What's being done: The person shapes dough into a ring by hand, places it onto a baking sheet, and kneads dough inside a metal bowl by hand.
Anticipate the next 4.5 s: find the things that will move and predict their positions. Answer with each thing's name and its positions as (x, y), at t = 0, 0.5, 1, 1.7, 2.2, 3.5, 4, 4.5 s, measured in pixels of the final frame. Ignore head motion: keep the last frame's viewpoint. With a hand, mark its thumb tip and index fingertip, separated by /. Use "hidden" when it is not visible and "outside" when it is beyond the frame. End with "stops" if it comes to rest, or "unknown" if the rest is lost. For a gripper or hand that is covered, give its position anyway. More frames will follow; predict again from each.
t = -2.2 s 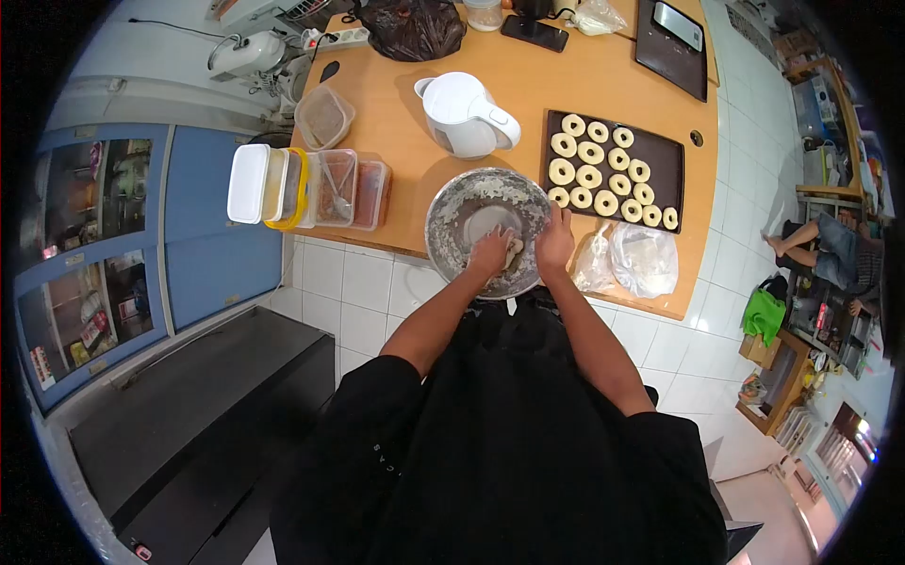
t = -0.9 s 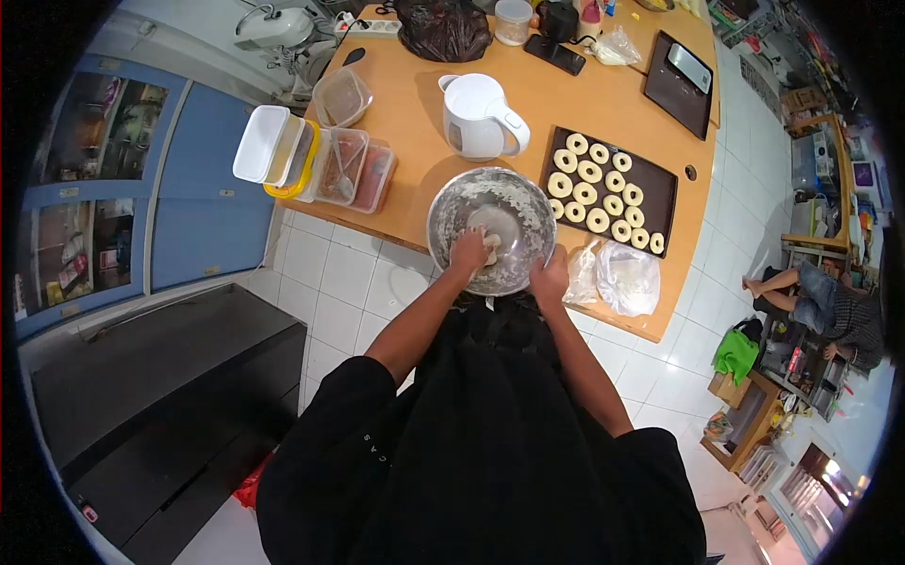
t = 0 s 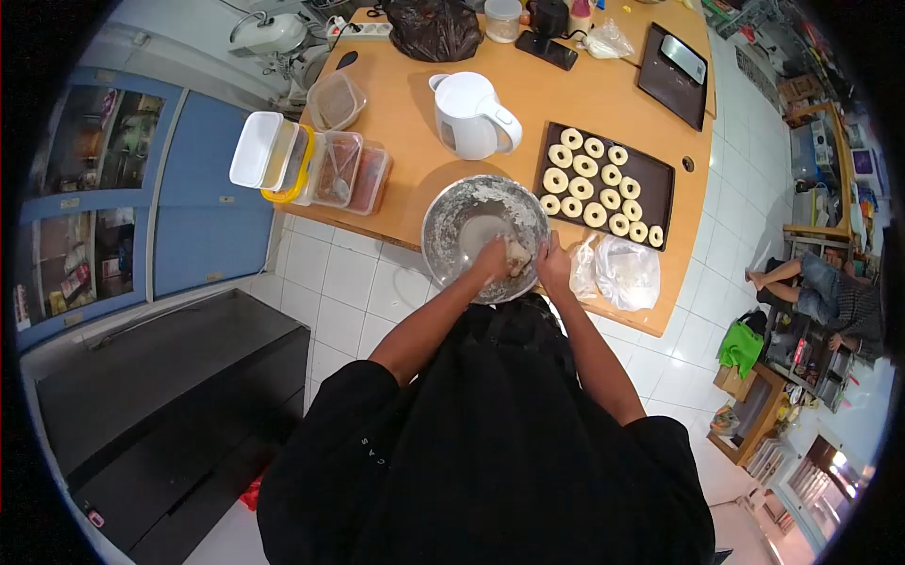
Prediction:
lump of dough: (515, 257) (511, 248) (510, 262) (493, 258) (488, 246) (488, 247) (494, 247) (496, 276)
left hand: (517, 262)/(511, 239) (509, 244)/(502, 224) (511, 274)/(509, 253) (482, 263)/(488, 241) (481, 245)/(484, 226) (502, 223)/(492, 215) (511, 228)/(491, 203) (505, 270)/(499, 273)

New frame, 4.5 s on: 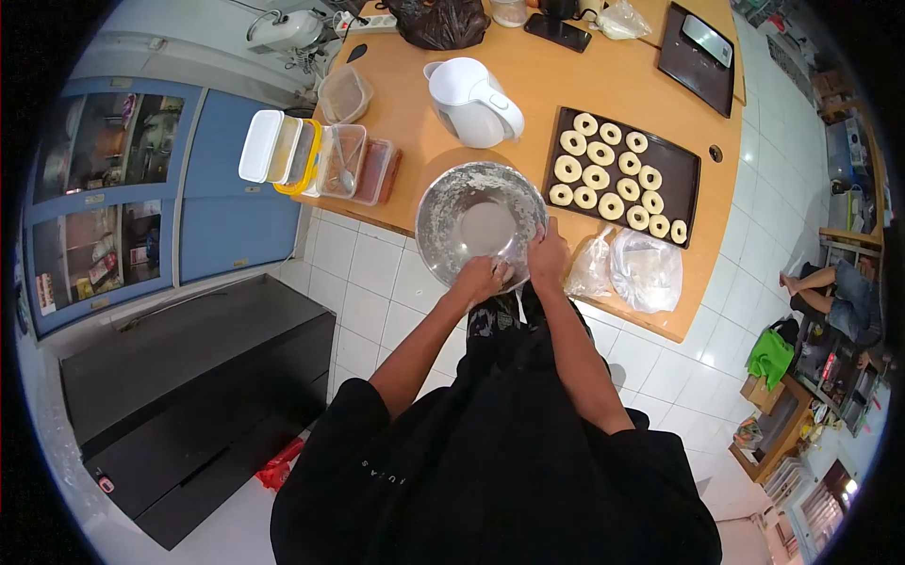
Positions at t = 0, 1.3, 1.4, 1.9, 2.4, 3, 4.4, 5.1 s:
lump of dough: (498, 270) (505, 237) (496, 247) (508, 265) (486, 250) (492, 251) (500, 237) (492, 269)
left hand: (506, 263)/(503, 266) (510, 202)/(493, 195) (515, 210)/(495, 201) (513, 269)/(511, 253) (494, 246)/(479, 242) (506, 235)/(490, 241) (520, 221)/(504, 200) (506, 272)/(498, 261)

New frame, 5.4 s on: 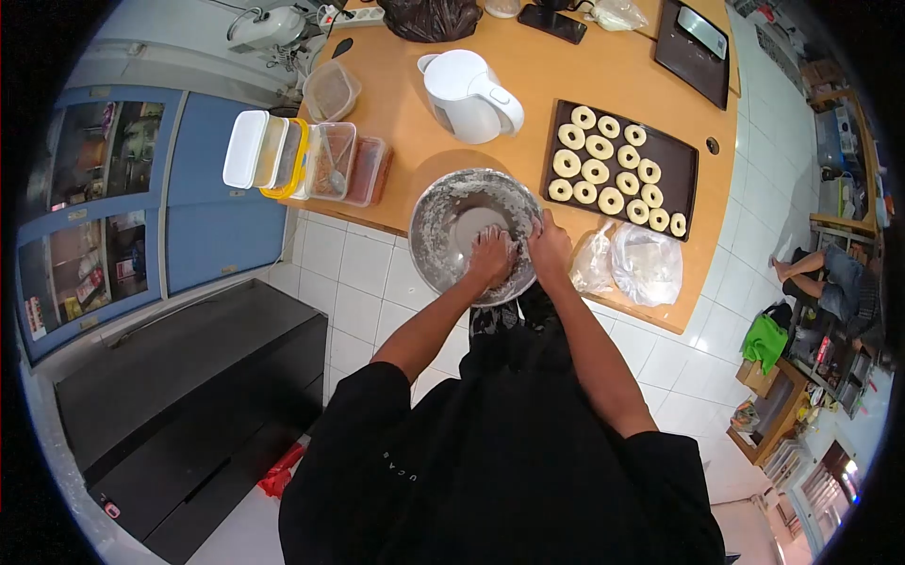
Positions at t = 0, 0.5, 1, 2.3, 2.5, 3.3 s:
lump of dough: (492, 254) (481, 226) (482, 231) (484, 255) (485, 239) (493, 231)
left hand: (515, 247)/(503, 234) (500, 194)/(493, 194) (497, 208)/(476, 200) (509, 237)/(489, 238) (510, 219)/(492, 209) (505, 194)/(484, 185)

